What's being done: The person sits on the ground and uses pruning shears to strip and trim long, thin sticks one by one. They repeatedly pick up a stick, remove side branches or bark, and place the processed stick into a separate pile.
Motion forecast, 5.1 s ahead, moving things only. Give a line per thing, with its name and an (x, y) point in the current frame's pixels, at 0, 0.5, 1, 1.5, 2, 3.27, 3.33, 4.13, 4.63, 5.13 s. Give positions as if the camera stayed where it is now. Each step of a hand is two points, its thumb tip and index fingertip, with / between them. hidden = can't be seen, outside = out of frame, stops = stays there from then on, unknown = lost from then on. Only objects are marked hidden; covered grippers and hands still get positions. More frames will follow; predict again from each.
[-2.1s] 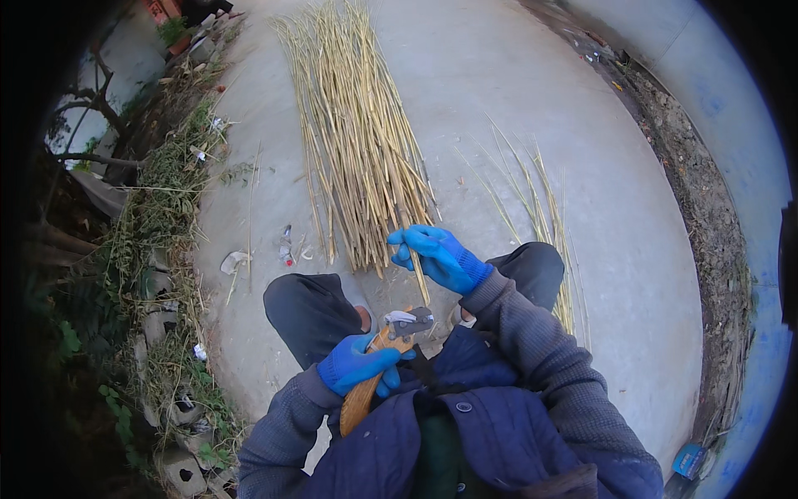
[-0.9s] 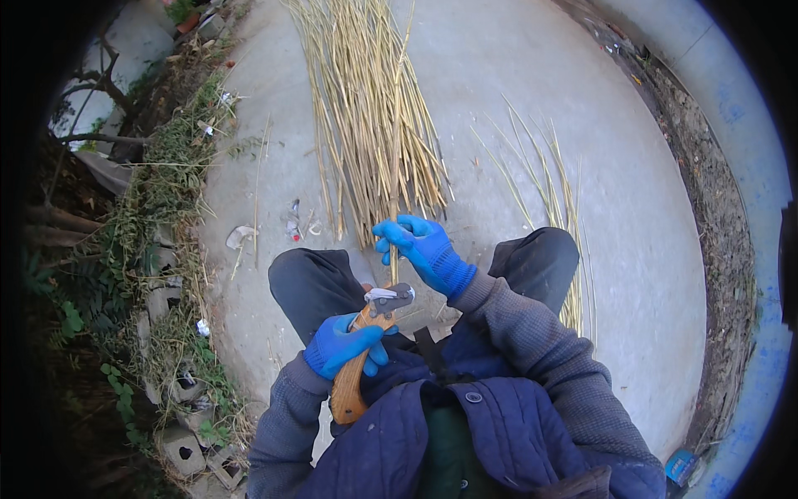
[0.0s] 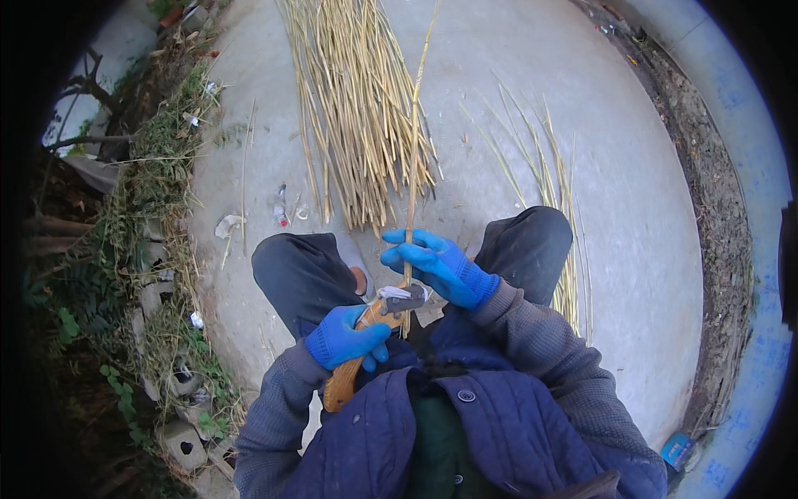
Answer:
wooden-handled cutting tool: (364, 334) (361, 293) (383, 281) (396, 246) (429, 176) (386, 111) (374, 108) (341, 120) (472, 214) (438, 149)
long thin yellowish stick: (414, 162) (421, 139) (467, 133) (460, 152) (459, 72) (455, 132) (449, 135) (441, 173) (496, 160) (494, 174)
left hand: (385, 332)/(387, 333) (385, 293)/(385, 292) (406, 282)/(404, 276) (420, 244)/(416, 242) (450, 153)/(450, 156) (406, 84)/(409, 90) (378, 71)/(383, 76) (353, 87)/(351, 96) (484, 171)/(482, 177) (448, 108)/(449, 116)
right hand: (408, 236)/(393, 239) (431, 95)/(400, 108) (482, 60)/(455, 74) (476, 85)/(448, 94) (468, 179)/(458, 176) (541, 287)/(537, 279) (559, 327)/(553, 319) (552, 358)/(551, 342) (521, 240)/(520, 241) (558, 324)/(551, 309)

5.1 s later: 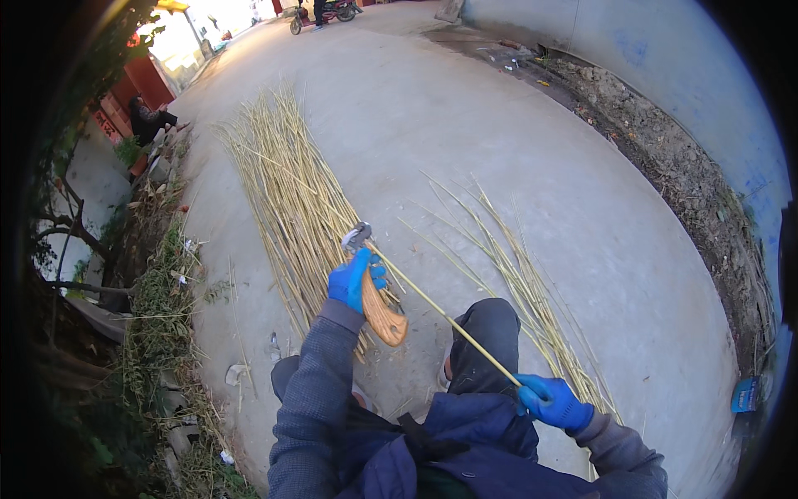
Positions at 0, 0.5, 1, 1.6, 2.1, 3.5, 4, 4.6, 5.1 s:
wooden-handled cutting tool: (369, 287) (313, 272) (190, 266) (307, 308) (299, 320) (291, 318) (298, 321) (306, 332) (356, 419)
long thin yellowish stick: (418, 292) (426, 323) (489, 339) (554, 333) hidden hidden hidden hidden hidden
long thin pale stick with a dark patch: hidden hidden (375, 246) (375, 246) (375, 246) (357, 207) (341, 220) (398, 235) (387, 241)
left hand: (363, 251)/(370, 254) (307, 239)/(314, 241) (180, 240)/(184, 238) (302, 277)/(309, 275) (291, 291)/(302, 292) (286, 303)/(301, 313) (288, 293)/(301, 296) (294, 304)/(305, 304) (368, 409)/(378, 406)
right hand: (518, 394)/(511, 383) (504, 400)/(504, 396) (581, 445)/(581, 439) (568, 361)/(570, 362) (561, 342)/(567, 340) (414, 278)/(409, 278) (371, 241)/(363, 258) (477, 304)/(464, 324) (376, 248)/(374, 257)

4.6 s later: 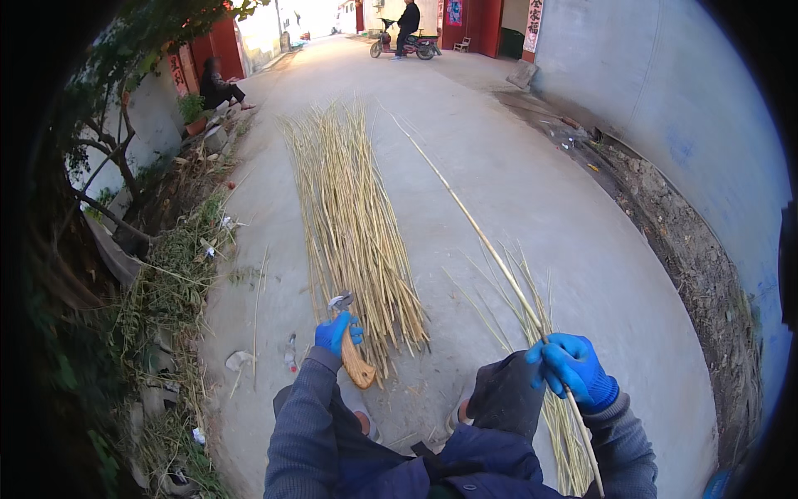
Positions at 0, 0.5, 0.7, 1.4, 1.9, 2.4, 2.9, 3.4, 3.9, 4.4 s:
wooden-handled cutting tool: (348, 342) (399, 432) (402, 455) (403, 450) (394, 429) (396, 374) (346, 288) (439, 337) (368, 292) (447, 364)
long thin pale stick with a dark patch: (509, 274) (466, 279) (453, 266) (445, 276) (433, 299) (415, 279) (417, 306) (460, 313) (441, 326) (473, 333)
left hand: (346, 312)/(353, 316) (417, 423)/(421, 424) (427, 449)/(427, 452) (425, 444)/(421, 448) (415, 418)/(413, 418) (413, 356)/(412, 359) (354, 252)/(356, 254) (445, 305)/(446, 310) (379, 263)/(377, 267) (456, 334)/(457, 337)
right hand: (547, 343)/(530, 359) (465, 282)/(456, 289) (448, 264)/(439, 272) (439, 271)/(441, 283) (423, 311)/(422, 317) (429, 368)/(423, 356) (519, 441)/(518, 433) (478, 362)/(470, 357) (519, 447)/(513, 442) (488, 373)/(478, 371)

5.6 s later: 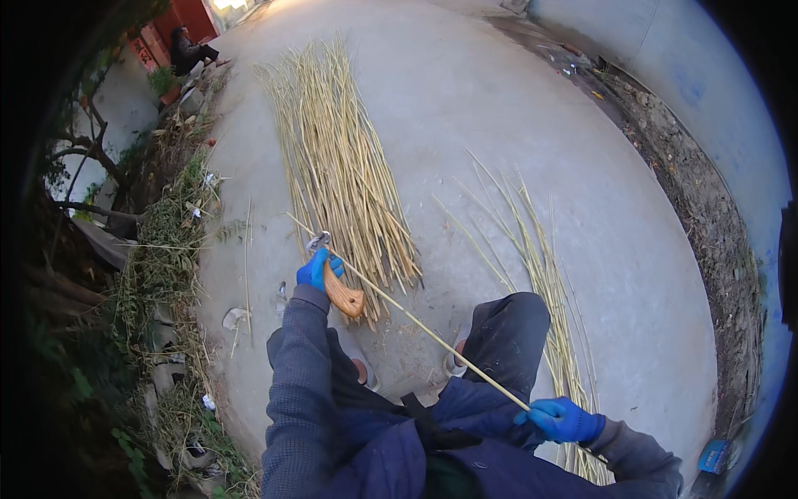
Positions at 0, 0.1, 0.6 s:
wooden-handled cutting tool: (332, 277) (334, 273) (403, 303)
long thin pale stick with a dark patch: (430, 334) (431, 335) (449, 306)
left hand: (325, 250)/(331, 252) (328, 243)/(333, 245) (402, 266)/(406, 267)
right hand: (527, 408)/(515, 416) (545, 428)/(530, 434) (470, 347)/(467, 345)

